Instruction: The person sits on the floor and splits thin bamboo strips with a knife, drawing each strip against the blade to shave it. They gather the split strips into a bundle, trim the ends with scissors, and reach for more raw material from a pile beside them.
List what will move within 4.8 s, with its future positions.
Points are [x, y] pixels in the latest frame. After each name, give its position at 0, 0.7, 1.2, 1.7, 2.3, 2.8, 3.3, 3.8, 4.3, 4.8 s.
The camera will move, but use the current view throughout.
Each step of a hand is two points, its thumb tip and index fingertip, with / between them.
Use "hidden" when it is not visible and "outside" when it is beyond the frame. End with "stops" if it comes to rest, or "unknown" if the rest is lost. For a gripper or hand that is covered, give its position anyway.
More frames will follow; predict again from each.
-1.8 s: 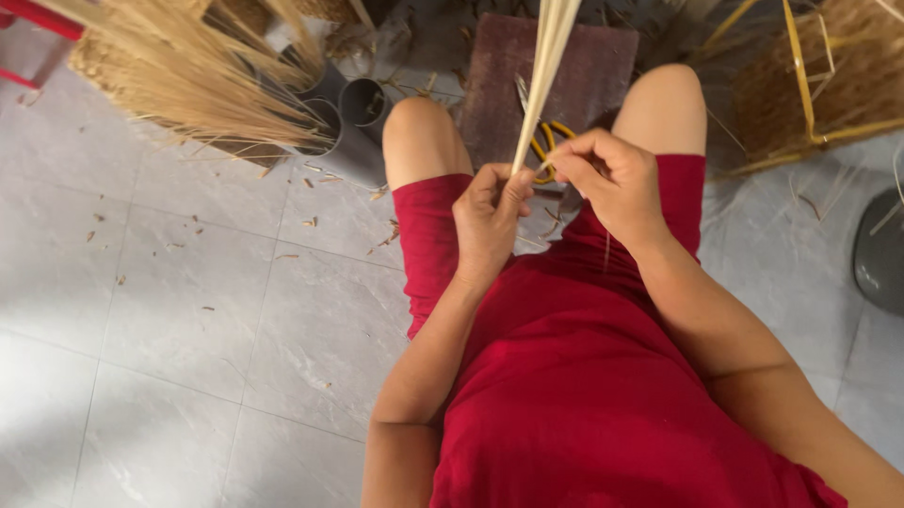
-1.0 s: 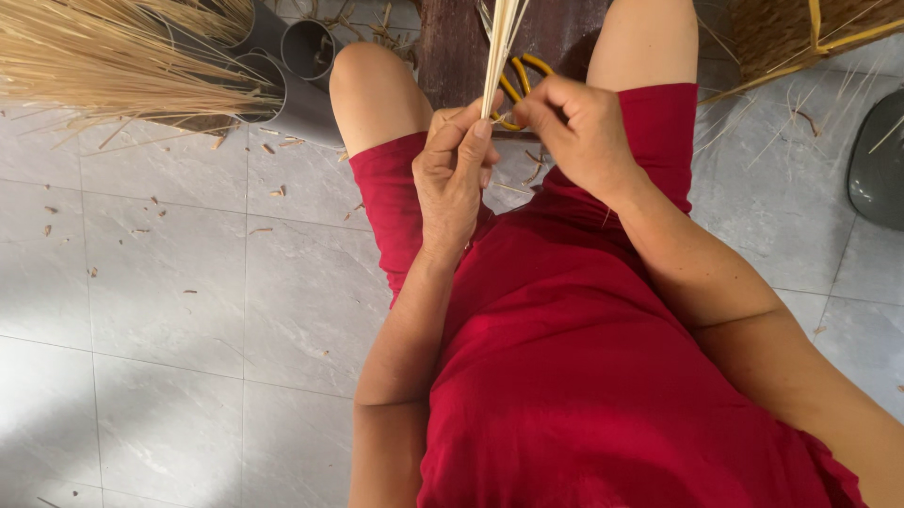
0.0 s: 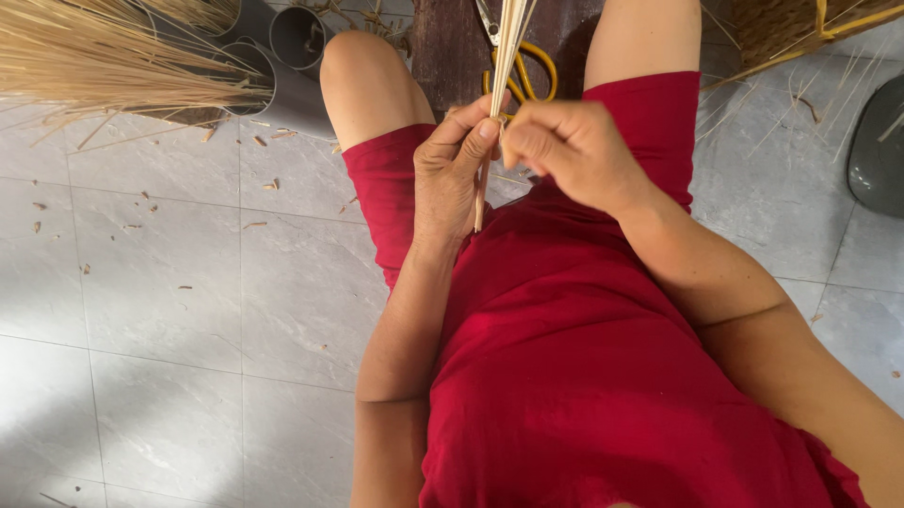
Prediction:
bundle of pale bamboo strips: [499, 82] [474, 85] [426, 55] [430, 61] [440, 65] [454, 67] [454, 73] [462, 73] [474, 68] [474, 67]
yellow-handled scissors: [507, 54] [507, 54] [500, 56] [505, 59] [524, 126] [506, 104] [507, 101] [513, 95] [520, 88] [522, 87]
thin bamboo tying strip: [516, 131] [506, 120] [479, 76] [484, 76] [488, 66] [509, 66] [517, 63] [522, 60] [526, 60] [518, 49]
left hand: [488, 126]/[495, 95] [476, 115]/[482, 102] [428, 46]/[435, 40] [429, 45]/[437, 38] [437, 46]/[444, 38] [454, 53]/[459, 43] [467, 51]/[460, 45] [473, 58]/[465, 34] [496, 63]/[504, 21] [500, 55]/[514, 48]
right hand: [512, 134]/[515, 159] [501, 110]/[506, 136] [508, 80]/[518, 47] [514, 81]/[522, 42] [534, 133]/[506, 134] [508, 95]/[484, 116] [514, 90]/[485, 117] [526, 84]/[491, 112] [541, 75]/[498, 104] [540, 75]/[499, 109]

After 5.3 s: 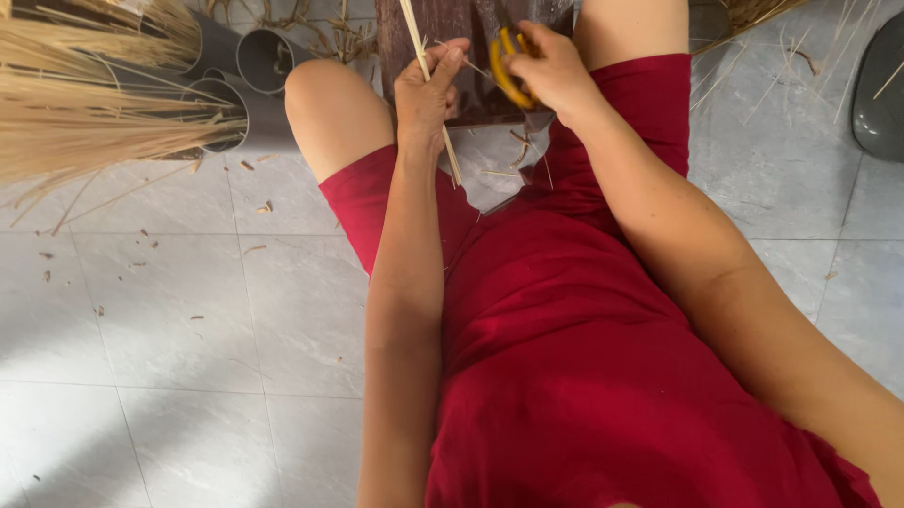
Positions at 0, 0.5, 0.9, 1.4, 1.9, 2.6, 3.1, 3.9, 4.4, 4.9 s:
bundle of pale bamboo strips: [427, 73] [399, 28] [364, 34] [452, 90] [445, 126] [464, 119] [484, 121] [508, 152] [490, 164] [482, 140]
yellow-handled scissors: [510, 45] [503, 24] stops
thin bamboo tying strip: [483, 73] [486, 88] [524, 86] [486, 70] [421, 84] [507, 56] [457, 72] [530, 178] [558, 148] [462, 98]
left hand: [457, 53]/[462, 44] [446, 57]/[452, 52] [385, 64]/[394, 49] [372, 265]/[384, 253] [416, 246]/[410, 219] [449, 151]/[459, 144] [478, 145]/[468, 99] [504, 158]/[509, 141] [510, 156]/[512, 133] [476, 143]/[480, 118]
right hand: [504, 55]/[515, 19] [497, 44]/[496, 29] [508, 63]/[492, 74] [499, 37]/[442, 41] [436, 100]/[434, 124] [549, 78]/[530, 78] [490, 119]/[482, 141] [510, 118]/[518, 114] [517, 99]/[518, 98] [506, 142]/[489, 124]

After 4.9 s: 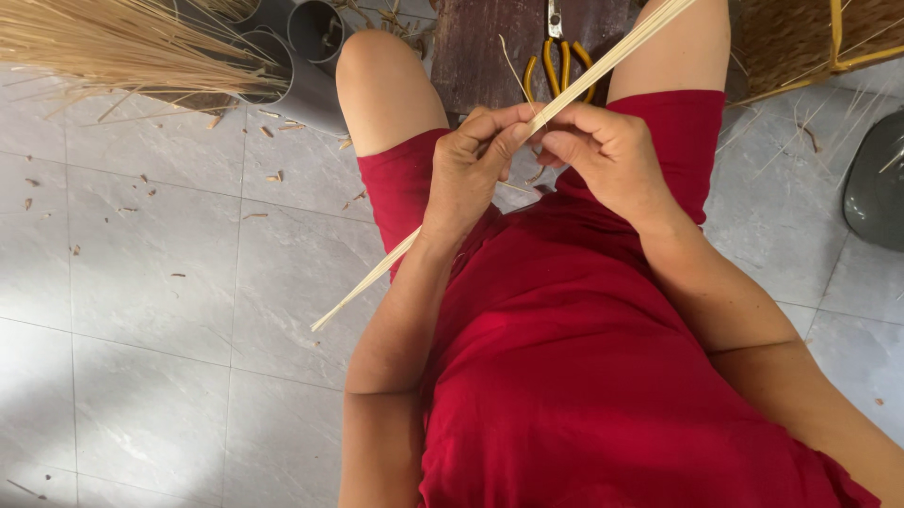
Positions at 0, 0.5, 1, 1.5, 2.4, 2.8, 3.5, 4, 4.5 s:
bundle of pale bamboo strips: [530, 128] [537, 114] [540, 125] [561, 128] [560, 117] [542, 112] [552, 123] [531, 121] [533, 117]
thin bamboo tying strip: [520, 85] [570, 134] [550, 119] [551, 133] [567, 119] [566, 108] [561, 119] [553, 116] hidden
left hand: [524, 130]/[533, 107] [517, 134]/[539, 97] [547, 133]/[546, 100] [555, 132]/[551, 116] [557, 123]/[549, 109] [550, 116]/[542, 101] [553, 129]/[552, 109] [538, 122]/[545, 97] [540, 117]/[536, 103]
right hand: [552, 135]/[540, 115] [570, 116]/[544, 132] [552, 128]/[544, 124] [559, 125]/[566, 122] [578, 103]/[570, 111] [587, 96]/[576, 116] [564, 98]/[561, 108] [579, 94]/[565, 114] [536, 130]/[527, 146]

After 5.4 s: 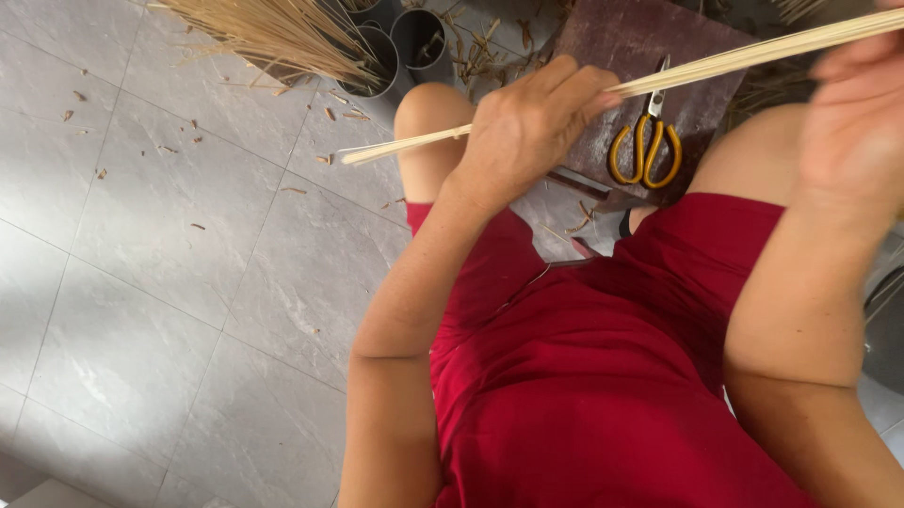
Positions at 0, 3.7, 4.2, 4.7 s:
left hand: [616, 97]/[606, 77] [234, 2]/outside outside outside

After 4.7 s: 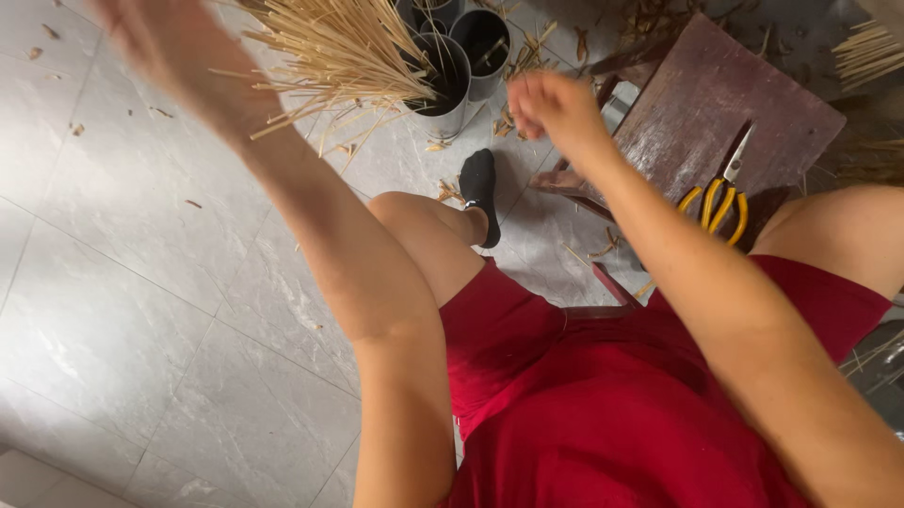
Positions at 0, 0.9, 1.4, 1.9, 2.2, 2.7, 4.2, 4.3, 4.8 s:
left hand: outside [509, 231]/[504, 226] [431, 121]/[396, 114] [413, 77]/[402, 76] [417, 94]/[389, 83] [446, 87]/[438, 90] [393, 87]/[390, 94] [391, 87]/[390, 93] [369, 88]/[370, 95]
right hand: [518, 95]/[506, 95] [666, 183]/[655, 175] [662, 190]/[650, 181] [653, 198]/[642, 189] [646, 200]/[636, 192] [642, 202]/[630, 195] [641, 206]/[628, 198] stops

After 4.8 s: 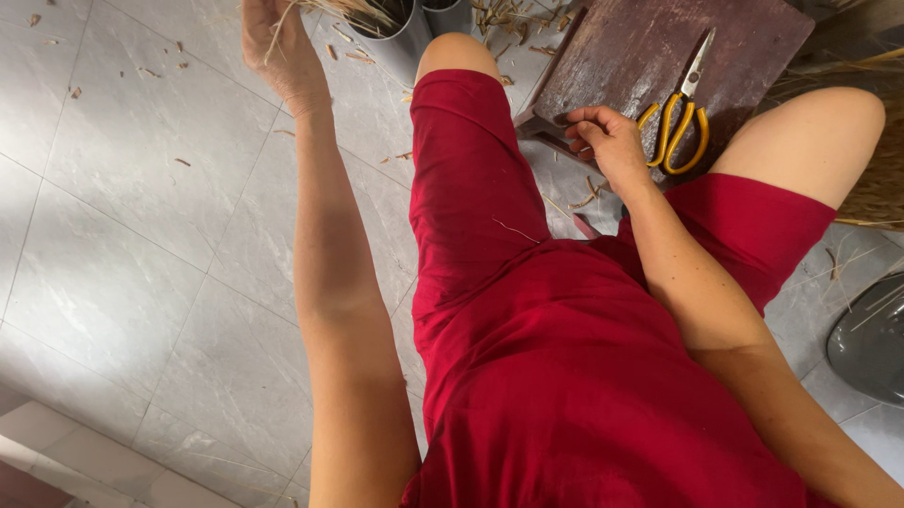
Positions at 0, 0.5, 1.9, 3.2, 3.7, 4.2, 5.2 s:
left hand: outside outside outside outside outside [328, 3]/outside [579, 138]/[595, 112]

